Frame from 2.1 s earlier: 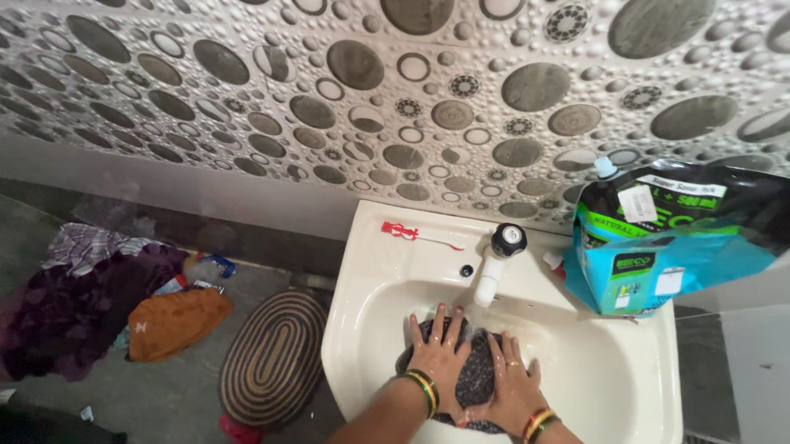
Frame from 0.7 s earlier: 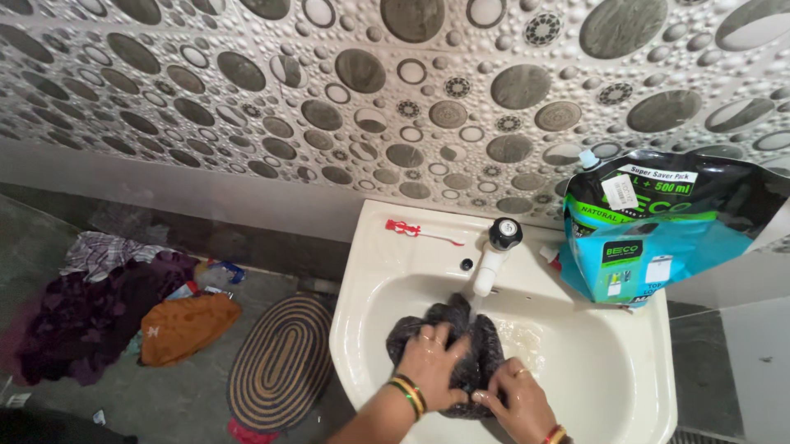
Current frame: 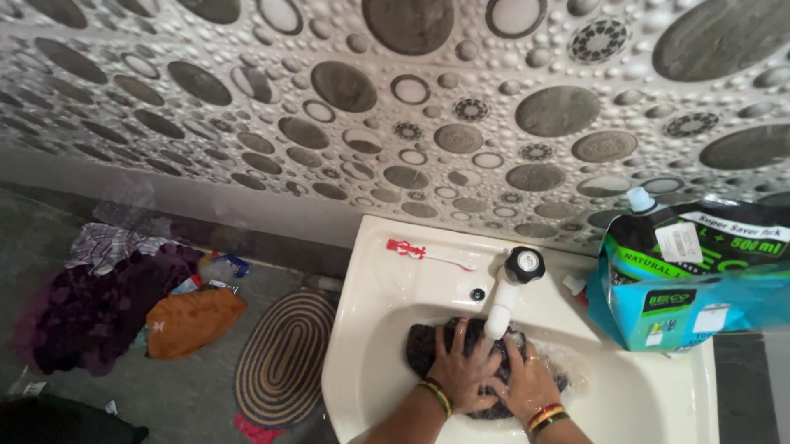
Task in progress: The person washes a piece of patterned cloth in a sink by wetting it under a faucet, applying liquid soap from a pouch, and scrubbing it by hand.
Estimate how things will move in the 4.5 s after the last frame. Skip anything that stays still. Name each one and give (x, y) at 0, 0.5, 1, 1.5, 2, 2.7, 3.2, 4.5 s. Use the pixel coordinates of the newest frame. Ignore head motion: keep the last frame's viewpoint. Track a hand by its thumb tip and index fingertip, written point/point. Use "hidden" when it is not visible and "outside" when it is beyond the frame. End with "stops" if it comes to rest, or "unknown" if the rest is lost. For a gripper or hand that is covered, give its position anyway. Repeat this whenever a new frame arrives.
dark patterned cloth: (484, 361) (496, 368) (501, 395) (496, 372) (480, 368) (487, 364) (557, 410) (493, 380)
left hand: (494, 399)/(497, 353) (489, 397)/(470, 315) outside/(501, 368) (493, 405)/(499, 333) (473, 398)/(455, 312) (455, 317)/(454, 316) (584, 425)/(582, 419) (474, 408)/(480, 328)
right hand: (489, 381)/(509, 331) (494, 338)/(534, 317) (487, 422)/(510, 370) (492, 356)/(508, 333) (464, 332)/(477, 306) (520, 356)/(540, 328) (534, 416)/(563, 351) (499, 386)/(549, 347)

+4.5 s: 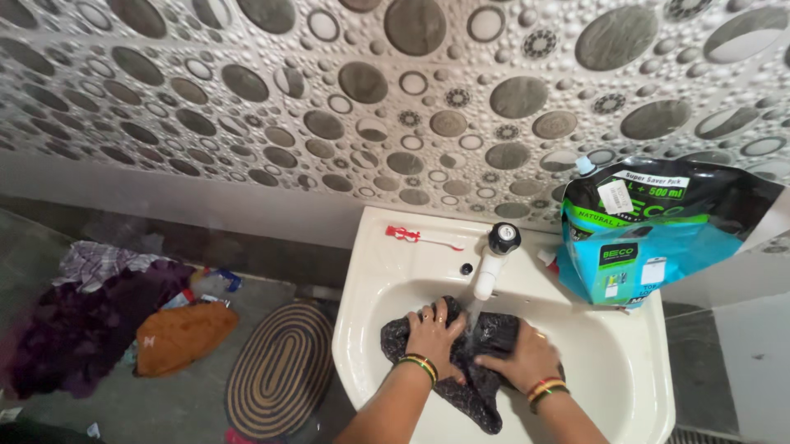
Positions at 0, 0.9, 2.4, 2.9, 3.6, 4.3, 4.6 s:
dark patterned cloth: (475, 358) (472, 375) stops
left hand: (460, 384)/(461, 312) (472, 377)/(470, 325) (474, 398)/(456, 322) (476, 398)/(457, 323) (477, 397)/(458, 324) (473, 390)/(456, 321) (474, 384)/(456, 322)
right hand: (481, 362)/(522, 325) (475, 351)/(485, 340) (479, 346)/(485, 328) stops

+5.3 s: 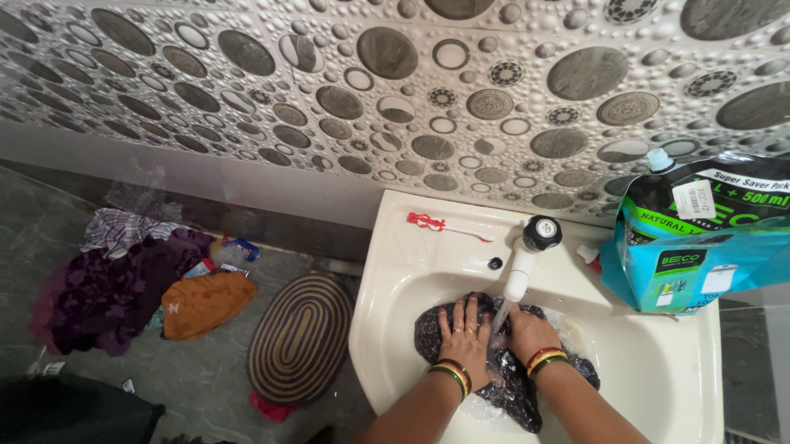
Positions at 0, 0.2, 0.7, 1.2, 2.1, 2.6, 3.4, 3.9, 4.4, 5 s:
dark patterned cloth: (504, 364) (502, 362) (502, 362) (501, 360) (509, 363) (506, 359) (512, 358) (501, 347) (513, 352) (508, 344)
left hand: (501, 379)/(483, 311) (502, 381)/(483, 309) (500, 378)/(481, 309) (494, 377)/(489, 307) (487, 368)/(508, 316) (502, 379)/(501, 314) (502, 373)/(518, 316) (496, 336)/(459, 283) (508, 400)/(496, 317) (505, 348)/(488, 305)
right hand: (506, 338)/(512, 310) (504, 337)/(513, 312) (506, 338)/(512, 310) (510, 334)/(512, 307) (512, 339)/(536, 319) (509, 338)/(534, 314) (517, 335)/(559, 322) (515, 313)/(533, 297) (502, 386)/(528, 318) (503, 347)/(524, 301)

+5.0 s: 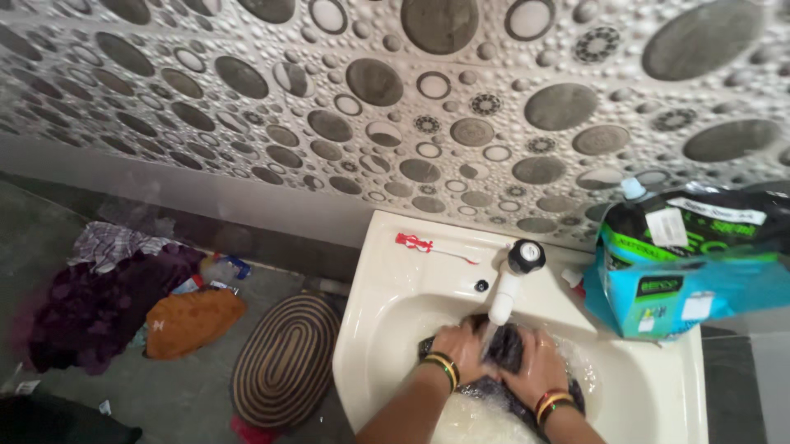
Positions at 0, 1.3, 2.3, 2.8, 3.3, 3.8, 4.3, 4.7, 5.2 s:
dark patterned cloth: (499, 368) (483, 383) (476, 372) (483, 388) (475, 364) (487, 354) (495, 374) (495, 360) (494, 359)
left hand: (496, 372)/(481, 327) (479, 414)/(492, 352) (456, 375)/(450, 327) outside/(476, 351) (474, 398)/(473, 328) (496, 370)/(463, 283) outside/(478, 372) (497, 408)/(481, 335) (509, 364)/(483, 321)
right hand: (493, 370)/(516, 325) (496, 371)/(499, 350) (498, 334)/(506, 321) (498, 378)/(502, 341) (484, 329)/(498, 329) (505, 323)/(510, 295) (499, 379)/(525, 339) (497, 349)/(515, 326) (507, 330)/(521, 318)

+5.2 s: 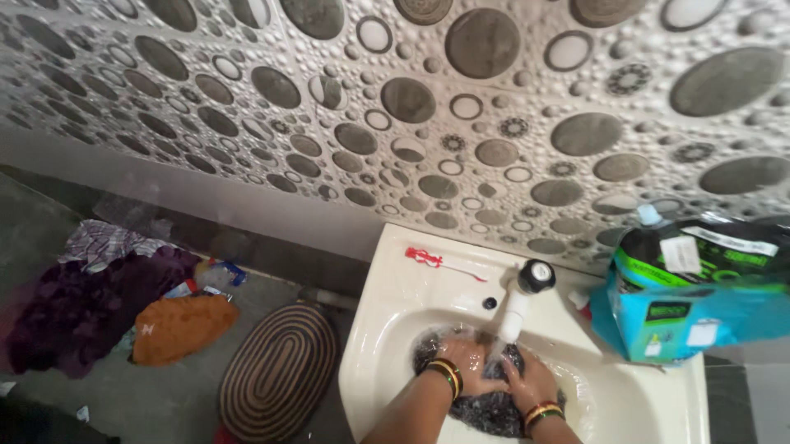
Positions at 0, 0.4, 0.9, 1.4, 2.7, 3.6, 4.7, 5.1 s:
dark patterned cloth: (491, 392) (501, 408) (482, 403) (490, 402) (481, 405) (495, 381) (477, 396) (486, 402)
left hand: (508, 398)/(482, 352) (532, 396)/(511, 340) outside/(463, 357) (500, 416)/(480, 360) outside/(491, 399) (496, 422)/(507, 368) (489, 429)/(483, 372) (507, 408)/(488, 350)
right hand: (504, 363)/(518, 351) (521, 362)/(512, 350) (475, 397)/(488, 367) (494, 377)/(509, 384) (485, 427)/(507, 388) (516, 352)/(519, 334) (497, 380)/(507, 372) (506, 364)/(509, 363)

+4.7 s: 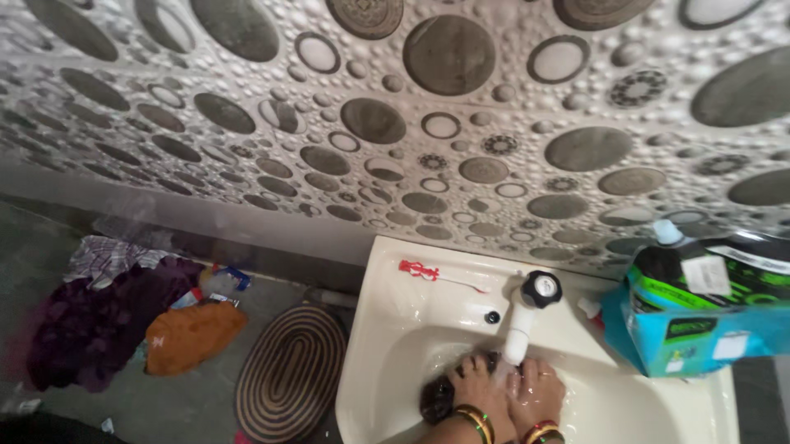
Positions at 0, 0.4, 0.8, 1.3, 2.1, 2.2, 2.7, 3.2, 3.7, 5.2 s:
dark patterned cloth: (491, 388) (501, 395) (523, 401) (508, 394) (485, 396) (486, 398) (508, 397) (498, 417) (492, 397) (494, 392)
left hand: (505, 424)/(496, 364) (523, 402)/(500, 341) (534, 421)/(516, 362) (520, 416)/(474, 337) (498, 416)/(479, 370) (502, 412)/(486, 372) (523, 416)/(487, 346) outside/(483, 373) (503, 426)/(483, 351) (505, 385)/(477, 331)
right hand: (512, 371)/(522, 361) (520, 354)/(524, 352) (549, 355)/(546, 352) (523, 378)/(535, 353) (501, 383)/(506, 365) (510, 382)/(512, 368) (529, 364)/(539, 337) (481, 429)/(508, 376) (502, 377)/(513, 359) (517, 354)/(508, 350)

